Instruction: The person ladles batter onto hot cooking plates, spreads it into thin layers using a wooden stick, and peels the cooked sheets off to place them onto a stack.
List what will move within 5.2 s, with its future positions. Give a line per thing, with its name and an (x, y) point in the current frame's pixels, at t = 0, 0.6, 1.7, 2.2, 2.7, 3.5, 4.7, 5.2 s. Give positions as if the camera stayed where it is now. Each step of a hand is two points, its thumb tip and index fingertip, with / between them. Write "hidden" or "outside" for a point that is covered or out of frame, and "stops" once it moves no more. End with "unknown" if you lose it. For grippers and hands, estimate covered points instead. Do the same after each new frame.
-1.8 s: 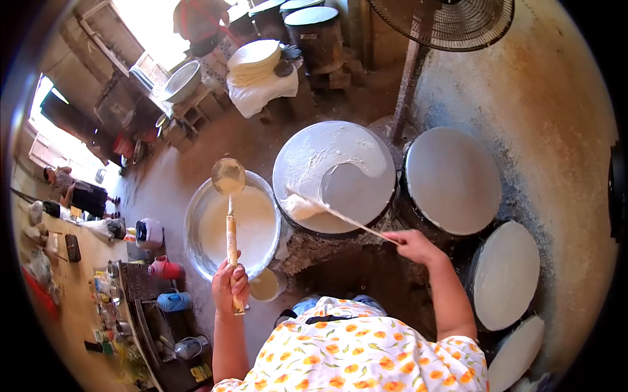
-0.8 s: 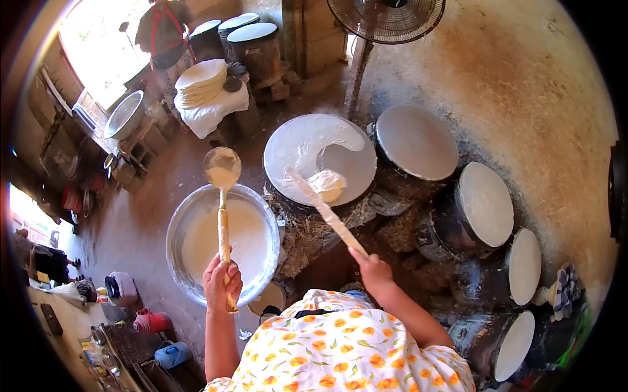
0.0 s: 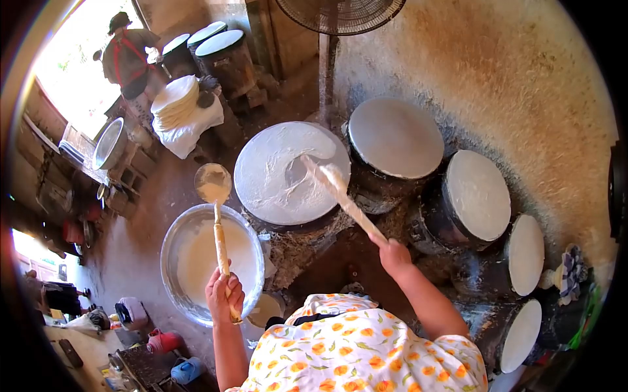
metal ladle with wooden handle: (219, 232) (227, 229) (231, 236) (245, 231) (248, 210) (238, 254) (208, 290) (213, 296)
long flat wooden stick: (346, 203) (331, 147) (310, 175) (301, 188) (321, 208) (295, 170) (288, 204) (288, 206)
left hand: (223, 274)/(229, 261) (230, 275)/(236, 259) (238, 280)/(244, 266) (249, 274)/(252, 264) (254, 244)/(257, 244) (240, 297)/(249, 282) (215, 315)/(219, 307) (219, 318)/(222, 314)
right hand: (382, 247)/(370, 237) (363, 183)/(352, 172) (353, 215)/(338, 200) (347, 222)/(334, 208) (375, 230)/(356, 217) (356, 237)/(339, 218) (335, 244)/(320, 228) (337, 242)/(320, 223)

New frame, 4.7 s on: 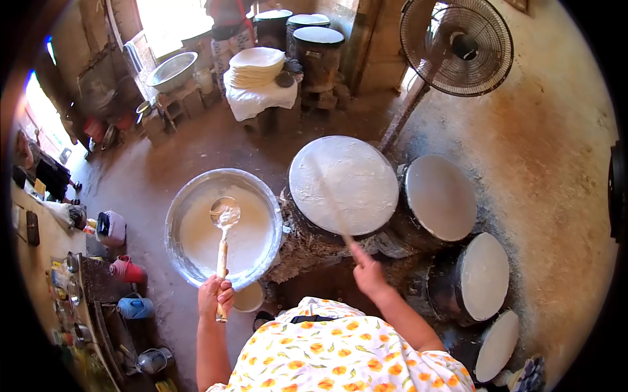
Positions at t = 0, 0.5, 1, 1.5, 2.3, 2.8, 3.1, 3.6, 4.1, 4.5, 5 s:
metal ladle with wooden handle: (223, 252) (221, 259) (239, 265) (292, 260) hidden hidden hidden hidden hidden hidden hidden
long flat wooden stick: (336, 211) (335, 212) (370, 260) (471, 334) (470, 375) outside outside outside outside outside outside
left hand: (218, 277)/(225, 272) (217, 282)/(221, 279) (235, 264)/(241, 266) (306, 267)/(309, 270) (460, 307)/(461, 308) (440, 312)/(440, 314) (435, 324)/(434, 325) (450, 373)/(447, 374) outside outside outside
right hand: (359, 265)/(354, 245) (362, 263)/(357, 241) (368, 324)/(374, 301) (445, 360)/(460, 348) outside outside outside outside outside outside outside

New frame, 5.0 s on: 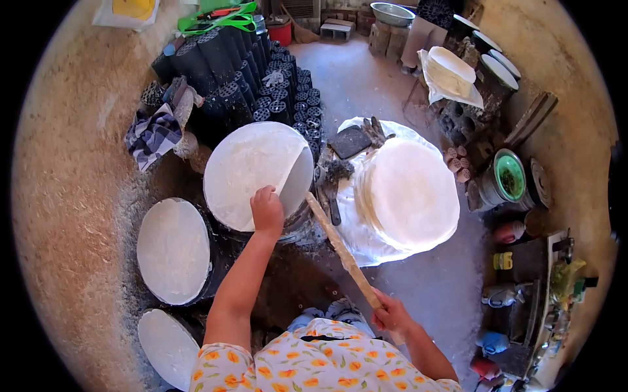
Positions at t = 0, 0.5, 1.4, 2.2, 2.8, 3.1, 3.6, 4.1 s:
long flat wooden stick: (349, 262) (345, 223) (389, 232) (465, 274) (303, 207) (218, 307) outside outside
thin round white cooked sheet: (253, 174) (250, 169) (267, 144) (426, 193) (406, 205) hidden hidden hidden
left hand: (277, 199)/(276, 198) (273, 196)/(273, 196) (229, 169)/(232, 164) (374, 196)/(375, 197) (270, 322)/(269, 319) outside outside outside
right hand: (376, 311)/(369, 289) (359, 259)/(349, 236) (392, 286)/(396, 261) (443, 308)/(455, 295) (354, 251)/(338, 229) (283, 307)/(259, 304) outside outside

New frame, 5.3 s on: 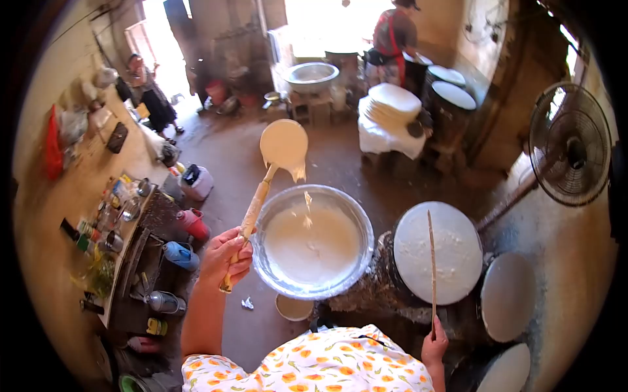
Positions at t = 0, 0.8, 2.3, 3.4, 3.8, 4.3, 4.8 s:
metal ladle with wooden handle: (260, 196) (265, 251) (528, 312) (531, 265) (537, 247) (527, 254) (524, 245)
long flat wooden stick: (433, 275) (420, 267) (513, 342) (526, 306) (519, 307) (511, 301) (504, 302)
left hand: (239, 237)/(254, 231) (259, 275)/(266, 274) (511, 323)/(509, 324) (517, 275)/(517, 277) (521, 256)/(524, 260) (511, 262)/(511, 265) (507, 258)/(509, 260)
right hand: (433, 332)/(436, 318) (430, 324)/(431, 309) (479, 383)/(494, 370) (505, 334)/(516, 323) (497, 334)/(505, 324) (492, 341)/(502, 329) (494, 347)/(501, 334)

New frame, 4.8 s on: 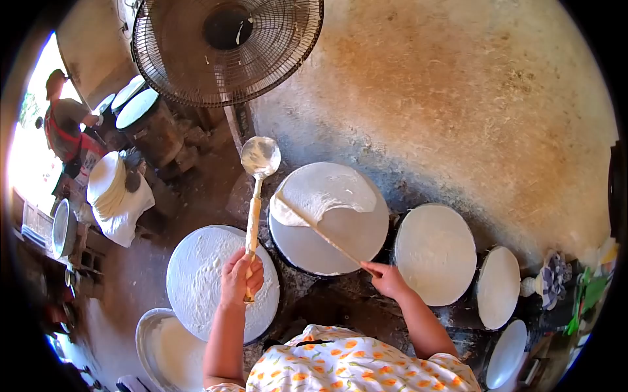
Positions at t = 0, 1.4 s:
metal ladle with wooden handle: (254, 211) (256, 271)
long flat wooden stick: (327, 238) (354, 250)
left hand: (247, 256)/(257, 246) (266, 318)/(271, 305)
right hand: (373, 276)/(363, 261) (410, 260)/(394, 254)

